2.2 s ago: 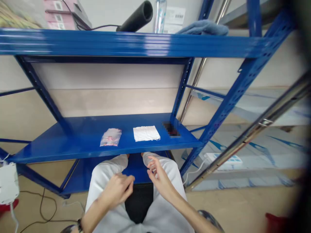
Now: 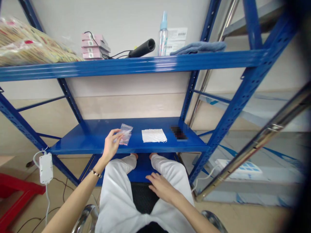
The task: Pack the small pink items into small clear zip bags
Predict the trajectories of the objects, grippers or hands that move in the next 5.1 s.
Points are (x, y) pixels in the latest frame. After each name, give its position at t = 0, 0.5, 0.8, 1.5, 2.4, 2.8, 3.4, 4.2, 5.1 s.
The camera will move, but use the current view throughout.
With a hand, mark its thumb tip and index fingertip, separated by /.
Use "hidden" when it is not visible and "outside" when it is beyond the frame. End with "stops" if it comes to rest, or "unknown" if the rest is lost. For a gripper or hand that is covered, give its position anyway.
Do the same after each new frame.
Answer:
small clear zip bag: (125, 131) (145, 170) (145, 175) (152, 175) (148, 178) (145, 179) (146, 178) (148, 169) (144, 167)
left hand: (122, 137)/(125, 136) (139, 174)/(145, 177) (139, 179)/(145, 182) (146, 177)/(146, 178) (151, 181)/(151, 185) (147, 178)/(148, 185) (143, 181)/(143, 187) (142, 172)/(143, 174) (140, 171)/(140, 168)
right hand: (151, 185)/(146, 179) (152, 168)/(151, 165) (149, 172)/(150, 174) (150, 170)/(152, 173) (147, 174)/(149, 179) (145, 176)/(148, 179) (151, 180)/(151, 180) (151, 172)/(149, 165) (152, 166)/(151, 160)

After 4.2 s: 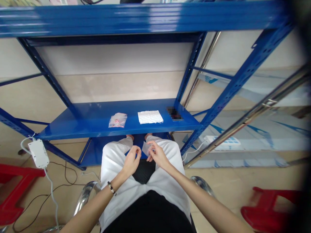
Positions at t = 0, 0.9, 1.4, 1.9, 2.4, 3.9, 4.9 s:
small clear zip bag: (146, 148) (142, 147) (146, 157) (147, 157) (148, 157) (141, 150) (131, 142)
left hand: (140, 151)/(141, 153) (139, 150)/(138, 148) (143, 155)/(143, 152) (143, 158)/(146, 152) (143, 157)/(146, 149) (137, 149)/(135, 145) (127, 142)/(129, 141)
right hand: (149, 150)/(147, 144) (150, 145)/(148, 140) (154, 149)/(146, 149) (153, 152)/(144, 152) (153, 152)/(145, 153) (140, 153)/(141, 154) (152, 100)/(150, 101)

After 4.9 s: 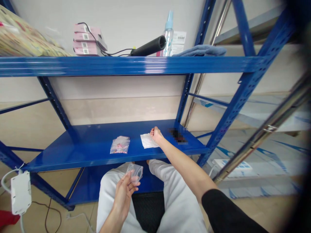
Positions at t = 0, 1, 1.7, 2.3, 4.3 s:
small clear zip bag: (135, 172) (134, 173) (134, 171) (141, 166) (145, 130)
small pink items: (153, 133) (150, 138) stops
left hand: (131, 174)/(132, 171) (131, 173)/(132, 171) (130, 173)/(132, 168) (133, 173)/(134, 174) (144, 182)/(145, 187)
right hand: (154, 123)/(152, 123) (154, 125)/(151, 129) (140, 179)/(138, 169) (147, 170)/(145, 164) (176, 128)/(179, 127)

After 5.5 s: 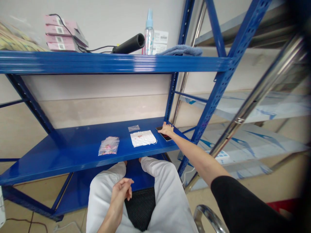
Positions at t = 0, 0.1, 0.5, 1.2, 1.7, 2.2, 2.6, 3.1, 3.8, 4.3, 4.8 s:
small clear zip bag: hidden hidden hidden (112, 143) (107, 137) (106, 139) (131, 161) (139, 178) (137, 179) (141, 184) (141, 189)
left hand: (132, 179)/(133, 183) (132, 179)/(133, 183) (132, 178)/(133, 182) (111, 145)/(109, 146) (104, 139)/(107, 138) (103, 138)/(105, 137) (123, 161)/(126, 163) (134, 178)/(134, 179) (131, 174)/(129, 174) (146, 191)/(145, 191) (146, 192)/(147, 196)
right hand: (158, 131)/(164, 124) (158, 131)/(164, 124) (158, 131)/(165, 124) (153, 165)/(149, 156) (159, 179)/(154, 172) (157, 182)/(153, 187) (148, 179)/(144, 173) (147, 173)/(146, 175) (144, 178)/(144, 178) (142, 186)/(144, 187) (141, 188)/(143, 191)

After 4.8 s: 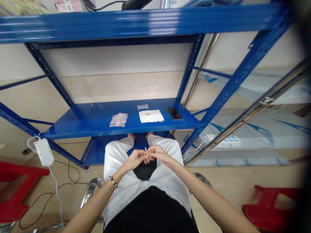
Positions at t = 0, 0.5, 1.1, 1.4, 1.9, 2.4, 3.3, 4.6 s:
small clear zip bag: (146, 153) (145, 151) (141, 148) (143, 146) (141, 146) (144, 148) (148, 154) (148, 155)
left hand: (150, 155)/(151, 159) (141, 152)/(141, 157) (139, 147)/(137, 140) (138, 146)/(139, 146) (138, 145)/(139, 146) (140, 146)/(140, 146) (145, 153)/(148, 144) (144, 152)/(147, 146)
right hand: (146, 152)/(148, 155) (146, 150)/(150, 152) (145, 150)/(143, 146) (146, 149)/(146, 140) (146, 151)/(148, 136) (154, 141)/(147, 141) (153, 150)/(148, 147) (153, 151)/(150, 150)

